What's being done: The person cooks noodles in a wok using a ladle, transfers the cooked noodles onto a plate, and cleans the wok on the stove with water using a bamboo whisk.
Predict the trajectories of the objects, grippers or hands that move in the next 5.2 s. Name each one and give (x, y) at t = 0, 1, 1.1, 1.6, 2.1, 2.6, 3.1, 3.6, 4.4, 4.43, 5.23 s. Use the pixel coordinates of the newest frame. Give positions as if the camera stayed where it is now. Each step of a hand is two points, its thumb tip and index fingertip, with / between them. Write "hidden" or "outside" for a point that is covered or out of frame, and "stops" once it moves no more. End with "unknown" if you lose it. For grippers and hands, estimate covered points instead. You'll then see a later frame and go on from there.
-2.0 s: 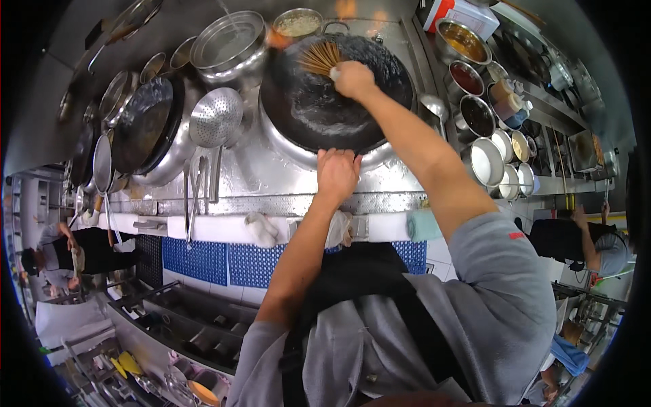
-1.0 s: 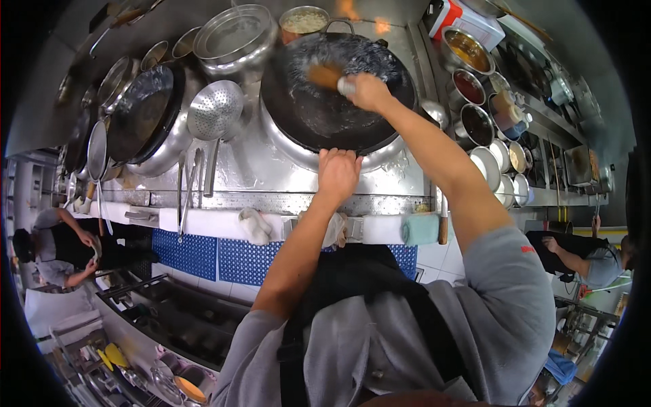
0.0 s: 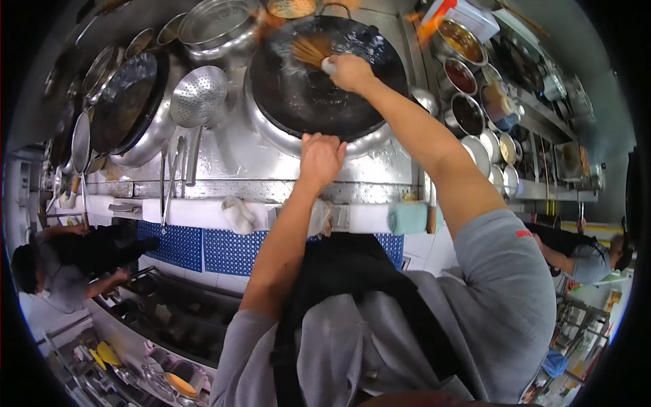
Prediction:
bamboo whisk: (320, 58) (342, 58) (313, 62) (393, 85) (460, 144) (452, 152) (459, 150) (457, 100) (352, 70) (369, 42) (313, 106)
large black wok: (329, 79) (325, 90) (325, 91) (319, 82) (337, 82) (342, 85) (306, 69) (309, 74) (326, 79) (323, 79) (332, 77)
left hand: (347, 143)/(338, 147) (346, 147)/(335, 150) (342, 146)/(331, 148) (342, 140)/(326, 143) (359, 157)/(342, 164) (354, 184)/(336, 198) (341, 171)/(328, 192) (361, 153)/(346, 159) (347, 142)/(336, 146) stops
right hand: (338, 69)/(336, 61) (357, 58)/(358, 53) (326, 70)/(328, 68) (420, 106)/(415, 91) (461, 179)/(464, 163) (455, 182)/(459, 169) (464, 178)/(467, 167) (463, 133)/(460, 118) (365, 73)/(361, 61) (372, 62)/(370, 52) (348, 117)/(338, 92)

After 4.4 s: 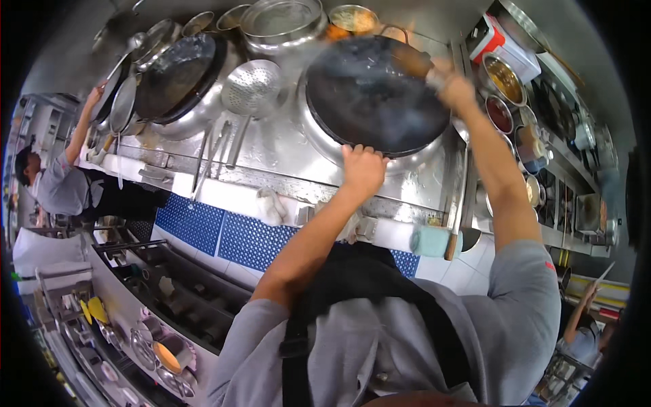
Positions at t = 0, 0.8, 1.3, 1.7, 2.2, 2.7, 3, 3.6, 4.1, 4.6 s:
bamboo whisk: (425, 70) (364, 119) (345, 89) (411, 95) (477, 143) (372, 300) (344, 329) (497, 293) outside (448, 57)
left hand: (389, 159)/(378, 162) (390, 161)/(381, 164) (384, 165)/(376, 166) (322, 110)/(321, 108) (368, 133)/(369, 130) (365, 150)/(362, 151) (363, 152)/(358, 152) (370, 150)/(364, 151) (377, 161)/(369, 161) (382, 164)/(376, 164)
right hand: (425, 89)/(425, 79) (395, 136)/(391, 111) (361, 120)/(362, 95) (433, 122)/(430, 97) (496, 196)/(497, 160) unknown

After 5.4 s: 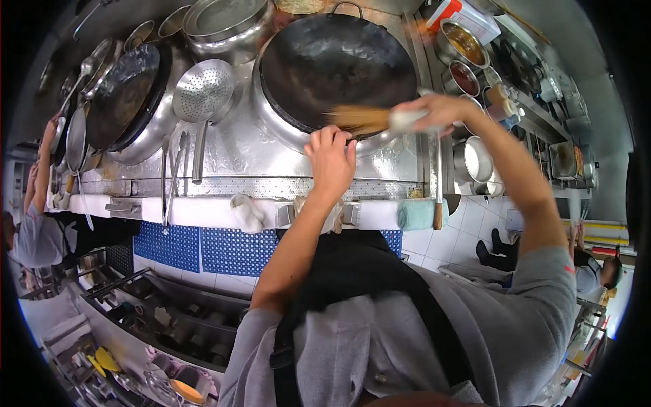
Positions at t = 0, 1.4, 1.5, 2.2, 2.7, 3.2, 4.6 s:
bamboo whisk: (381, 120) (435, 146) (418, 169) (417, 175) stops
left hand: (352, 142)/(348, 137) (357, 136)/(349, 139) (358, 138)/(349, 141) (253, 124)/(235, 113) (219, 177)/(206, 167) (229, 176)/(221, 169) (317, 239)/(330, 244)
right hand: (418, 132)/(397, 113) (428, 176)/(444, 154) (411, 196)/(424, 176) (432, 211)/(440, 206) (453, 215)/(455, 218) (388, 255)/(388, 258) (318, 251)/(319, 250)

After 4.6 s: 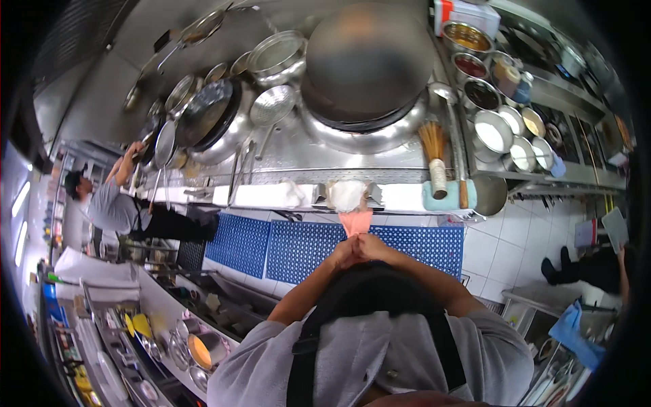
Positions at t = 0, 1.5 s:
right hand: (353, 242)/(357, 244) (364, 220)/(368, 222)

